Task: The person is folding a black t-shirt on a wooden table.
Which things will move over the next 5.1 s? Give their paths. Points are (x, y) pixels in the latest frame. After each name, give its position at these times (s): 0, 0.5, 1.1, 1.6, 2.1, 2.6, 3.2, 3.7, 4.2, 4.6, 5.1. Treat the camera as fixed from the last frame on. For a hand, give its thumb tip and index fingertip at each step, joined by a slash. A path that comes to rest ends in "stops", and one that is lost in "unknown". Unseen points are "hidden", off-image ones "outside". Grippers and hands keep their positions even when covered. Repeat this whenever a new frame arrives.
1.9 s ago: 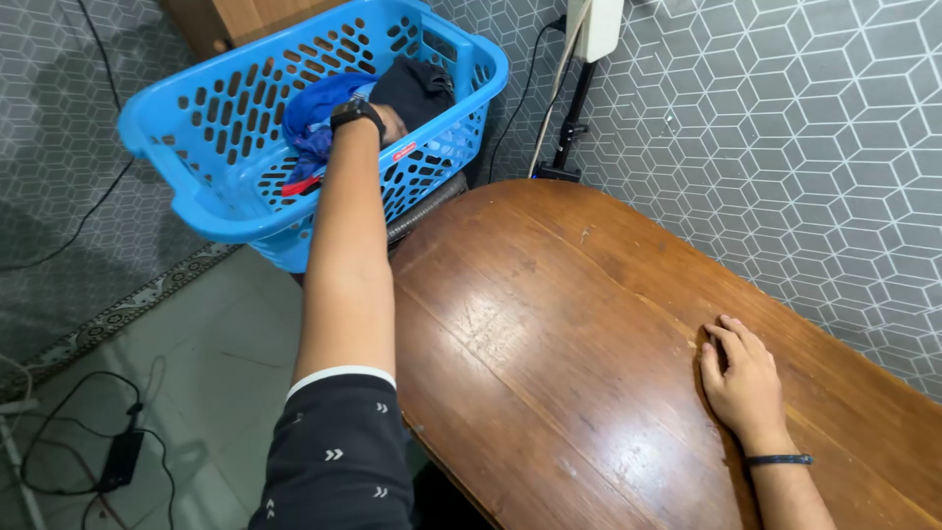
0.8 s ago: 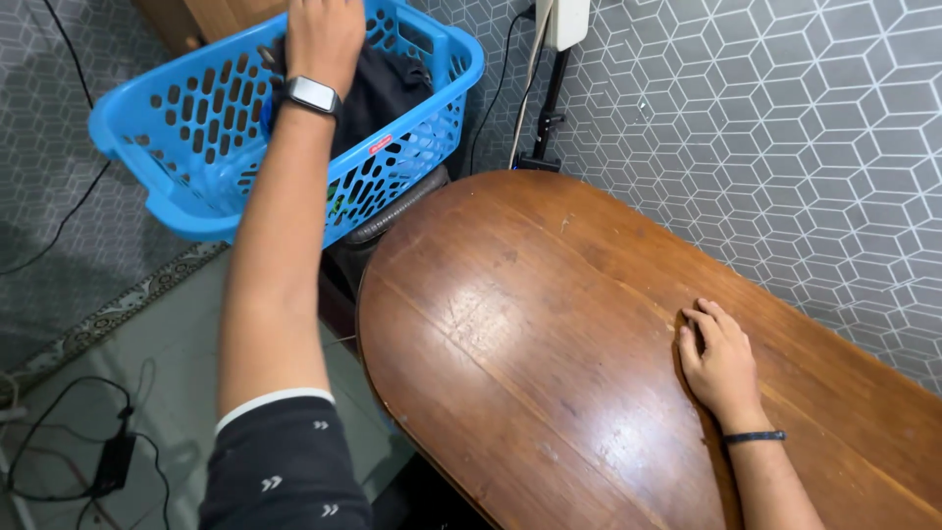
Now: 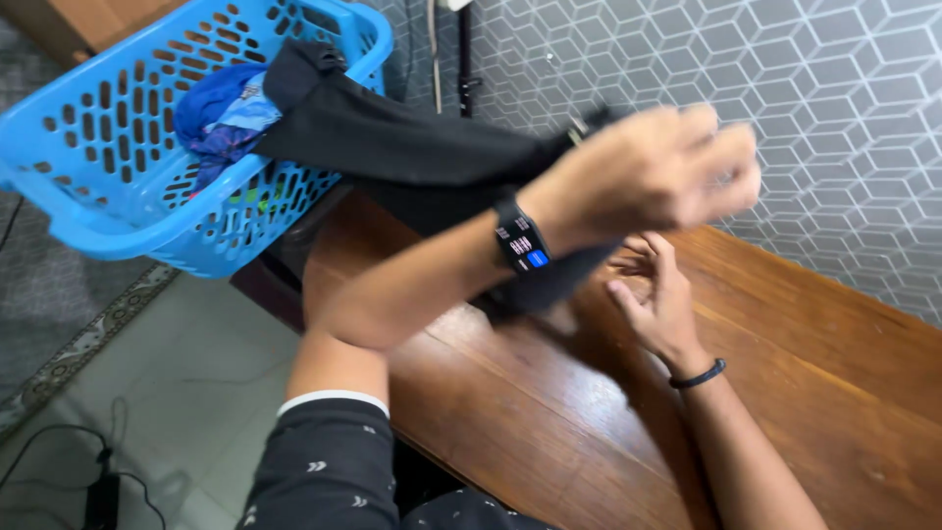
black patterned t-shirt: (442, 169) (684, 284) (730, 287) (744, 288) (703, 283) (728, 283) (681, 307) (720, 288) (855, 305) (794, 298) (792, 290)
left hand: (711, 162)/(732, 161) (701, 194)/(712, 180) (677, 192)/(683, 151) (679, 174)/(722, 156) (715, 204)/(738, 189) (757, 321)/(768, 316) (667, 292)/(679, 273) (770, 302)/(789, 291) (743, 296)/(824, 294) (683, 238)/(707, 191) (666, 190)/(684, 145)
right hand: (612, 279)/(639, 233) (785, 244)/(800, 231) (876, 256)/(864, 250) outside/(925, 274) (685, 317)/(678, 302) (749, 248)/(802, 240) (718, 284)/(720, 278) (696, 272)/(707, 230) outside (828, 276)/outside (769, 288)/(871, 280)

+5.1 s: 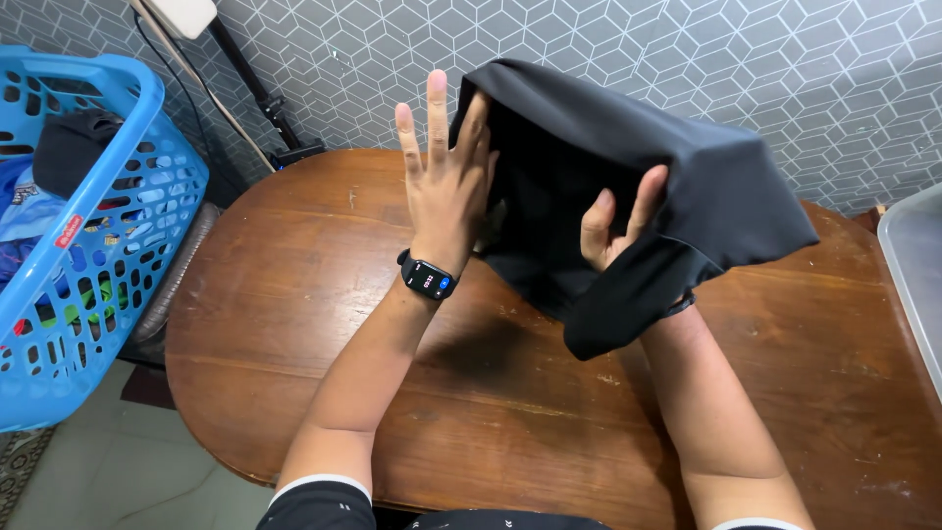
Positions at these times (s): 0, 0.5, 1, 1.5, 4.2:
black patterned t-shirt: (618, 199) (625, 205) (520, 187) (579, 187) (544, 352)
left hand: (486, 148)/(480, 101) (495, 144)/(485, 116) (380, 98)/(342, 79) (369, 83)/(370, 65) (342, 163)/(353, 142)
right hand: (604, 203)/(664, 169) (617, 205)/(697, 198) (615, 200)/(644, 152) (755, 114)/(738, 117) unknown

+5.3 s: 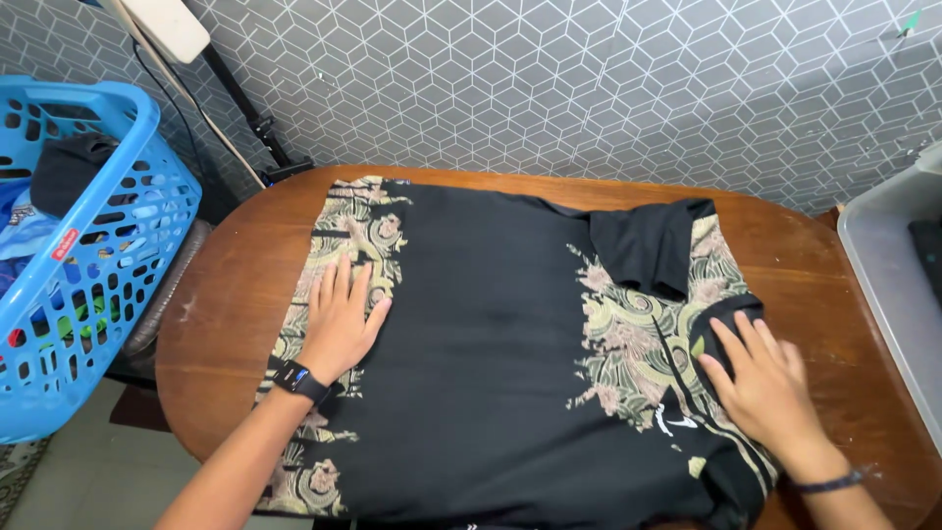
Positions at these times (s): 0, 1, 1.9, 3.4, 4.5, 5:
left hand: (386, 301)/(366, 262) (516, 213)/(511, 188) (462, 202)/(452, 185) (592, 317)/(598, 278) (564, 284)/(560, 245) (501, 235)/(493, 202)
right hand: (705, 358)/(718, 319) (703, 171)/(712, 168) (683, 210)/(688, 196) (759, 441)/(777, 448) (677, 288)/(673, 270) (669, 224)/(684, 193)

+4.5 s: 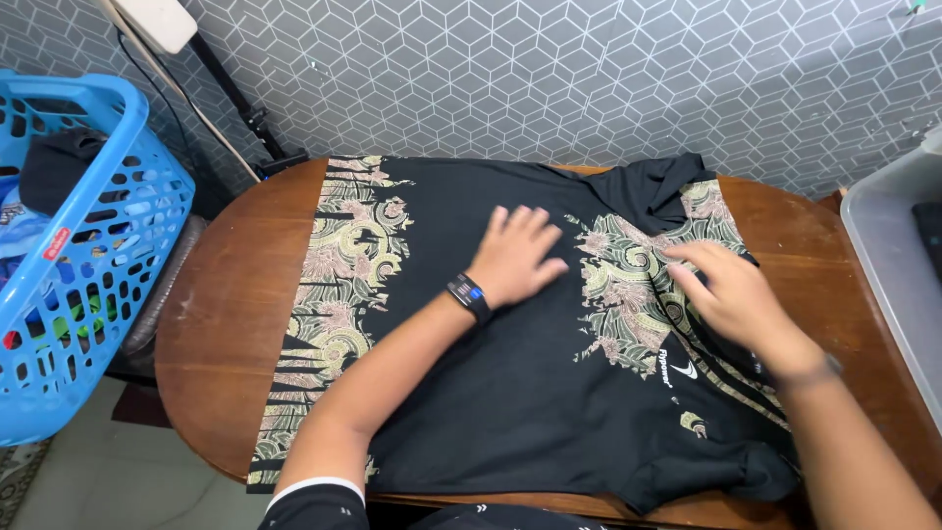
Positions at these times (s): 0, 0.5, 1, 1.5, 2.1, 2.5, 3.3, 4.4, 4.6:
left hand: (562, 271)/(558, 233) (500, 223)/(491, 190) (470, 220)/(456, 192) (460, 225)/(443, 194) (564, 225)/(562, 211) (570, 219)/(569, 189) (376, 186)/(374, 160) (352, 185)/(351, 177) (351, 180)/(348, 172)
right hand: (675, 272)/(671, 254) (667, 211)/(681, 179) (666, 206)/(682, 181) (681, 225)/(701, 193) (665, 185)/(673, 170) (655, 200)/(681, 176) (671, 210)/(709, 172) (691, 170)/(694, 170) (710, 167)/(713, 183)

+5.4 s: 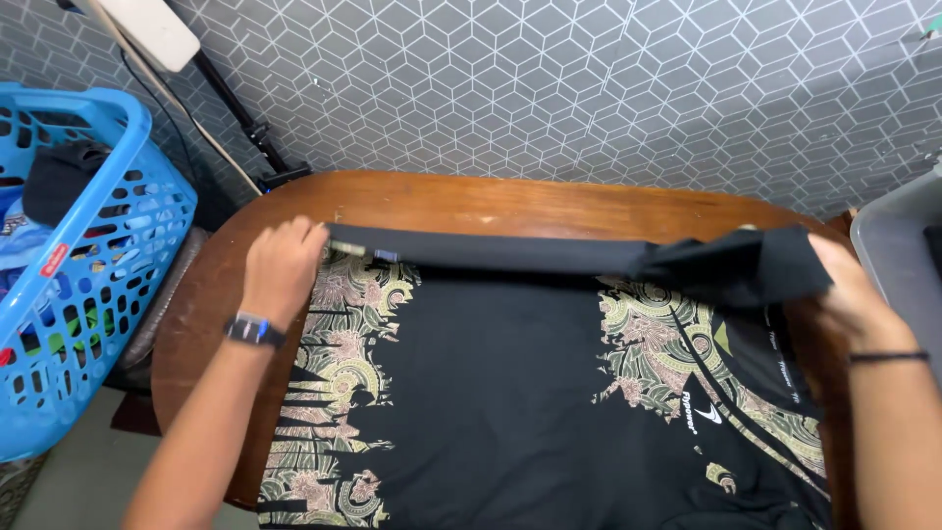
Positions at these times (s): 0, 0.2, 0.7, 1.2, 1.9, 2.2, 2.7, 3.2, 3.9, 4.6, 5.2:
black patterned t-shirt: (530, 368) (531, 384) (533, 397) (540, 402) (541, 397) (540, 398) (529, 398) (536, 397) (536, 396) (533, 400) (530, 312)
left hand: (314, 241)/(320, 237) (303, 287)/(308, 280) (291, 341)/(301, 334) (605, 336)/(611, 318) (642, 328)/(658, 302) (643, 331)/(660, 304) (640, 334)/(661, 302) (551, 321)/(566, 279) (377, 294)/(375, 252) (325, 268)/(320, 261) (337, 189)/(322, 179)
right hand: (791, 244)/(774, 243) (802, 295)/(781, 292) (804, 343)/(780, 338) (764, 373)/(750, 361) (794, 412)/(775, 364) (724, 281)/(717, 256) (674, 294)/(696, 249) (670, 294)/(694, 249) (673, 295)/(699, 251) (778, 291)/(778, 285) (760, 209)/(777, 205)

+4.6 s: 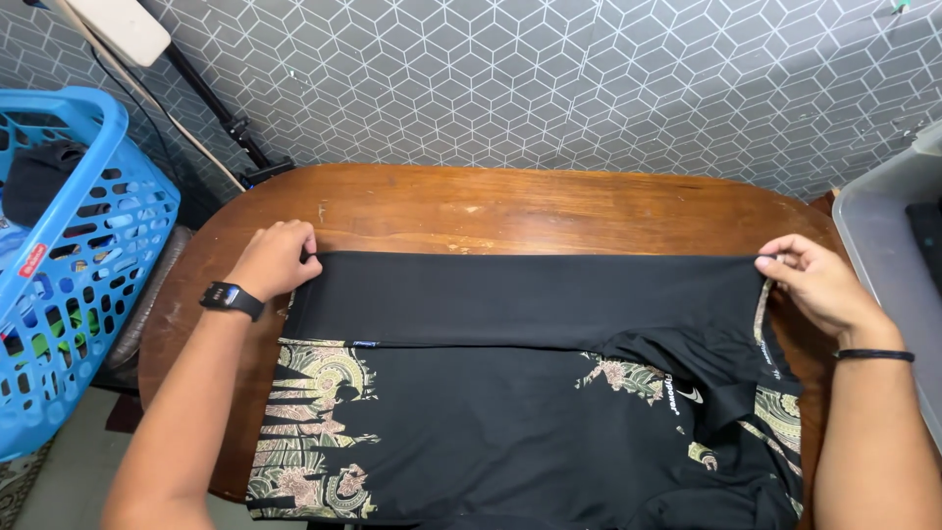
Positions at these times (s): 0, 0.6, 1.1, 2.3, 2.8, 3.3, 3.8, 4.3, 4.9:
black patterned t-shirt: (523, 380) (518, 295) (520, 258) (511, 260) (511, 262) (513, 262) (502, 265) (489, 263) (486, 264)
left hand: (311, 258)/(306, 250) (320, 178)/(304, 168) (315, 145)/(305, 147) (449, 195)/(436, 158) (370, 191)/(341, 155) (373, 190)/(342, 151) (375, 183)/(354, 153) (625, 254)/(645, 251) (625, 238)/(629, 234)
right hand: (759, 263)/(759, 257) (741, 184)/(756, 179) (722, 160)/(740, 152) (496, 200)/(503, 162) (494, 203)/(501, 166) (567, 182)/(581, 170) (690, 189)/(699, 186) (670, 217)/(669, 215) (670, 218)/(667, 214)

